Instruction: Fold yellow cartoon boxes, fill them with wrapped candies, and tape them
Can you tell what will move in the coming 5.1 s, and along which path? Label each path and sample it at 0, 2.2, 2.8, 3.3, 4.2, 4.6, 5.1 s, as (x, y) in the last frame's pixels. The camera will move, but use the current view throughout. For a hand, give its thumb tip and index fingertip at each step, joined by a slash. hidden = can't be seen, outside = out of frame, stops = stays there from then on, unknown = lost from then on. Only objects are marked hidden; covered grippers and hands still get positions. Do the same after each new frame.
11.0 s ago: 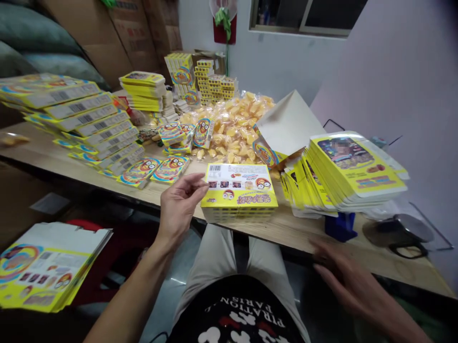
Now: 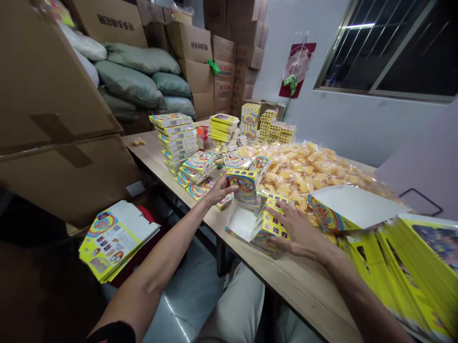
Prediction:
cartoon display carton: (256, 225) (265, 224) (265, 224) (265, 224) (265, 224) (265, 224) (268, 220)
bundle of cartoon candy boxes: (243, 177) (246, 153) (248, 202) (252, 201) (251, 200) (251, 199) hidden
yellow cartoon candy box: (225, 194) (225, 194) (225, 194) (229, 192) (243, 207) (244, 212) hidden
bundle of cartoon candy boxes: (200, 162) (200, 162) (200, 162) (200, 162) (202, 161) (218, 171) (246, 213)
left hand: (238, 188)/(238, 173) (227, 173)/(228, 166) (238, 222)/(240, 200) (237, 200)/(230, 191) (210, 162)/(198, 161) (218, 191)/(205, 182) (236, 220)/(236, 212)
right hand: (271, 232)/(268, 208) (258, 144)/(258, 142) (257, 207)/(255, 192) (258, 182)/(256, 180) (251, 202)/(246, 182) (248, 194)/(250, 175) (251, 212)/(234, 189)

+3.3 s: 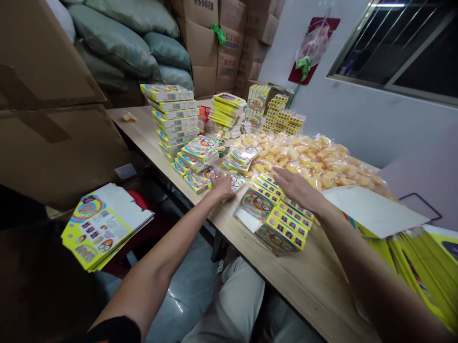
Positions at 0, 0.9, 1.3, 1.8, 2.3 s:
yellow cartoon candy box: (232, 183) (252, 205) (252, 210) hidden hidden
bundle of cartoon candy boxes: (201, 148) (203, 145) (224, 159) (252, 209) (251, 210)
left hand: (239, 191)/(232, 181) (214, 148)/(198, 145) (224, 184)/(209, 172) (239, 215)/(238, 205) (239, 215)/(243, 210)
right hand: (271, 177)/(266, 173) (261, 199)/(255, 175) (259, 190)/(261, 167) (261, 211)/(243, 183) (247, 211)/(241, 187)

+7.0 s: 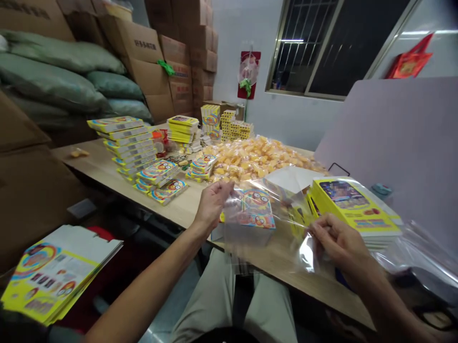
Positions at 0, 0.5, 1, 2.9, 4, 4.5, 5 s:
clear plastic bag: (268, 227) (284, 163) (287, 161) (225, 165) (228, 172) (260, 164) (281, 198)
left hand: (237, 183)/(234, 192) (251, 153)/(249, 148) (267, 151)/(269, 150) (207, 152)/(218, 159) (221, 165)/(217, 165) (220, 188)/(218, 186) (215, 180)/(218, 185)
right hand: (309, 221)/(312, 231) (321, 152)/(324, 157) (300, 144)/(299, 145) (235, 168)/(235, 165) (236, 163)/(237, 168) unknown

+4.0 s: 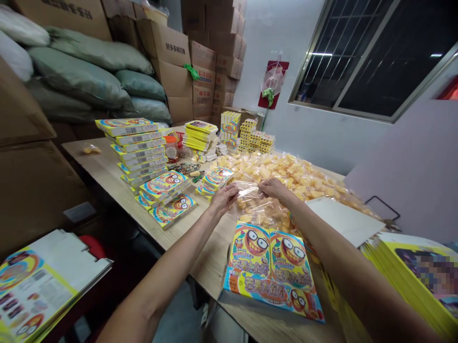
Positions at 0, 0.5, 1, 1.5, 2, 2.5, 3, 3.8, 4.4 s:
clear plastic bag: (249, 198) (290, 192) (345, 277) outside outside outside outside outside outside
left hand: (241, 188)/(236, 187) (235, 215)/(233, 213) (237, 220)/(239, 225) outside/(295, 330) outside/(309, 337) outside outside outside outside

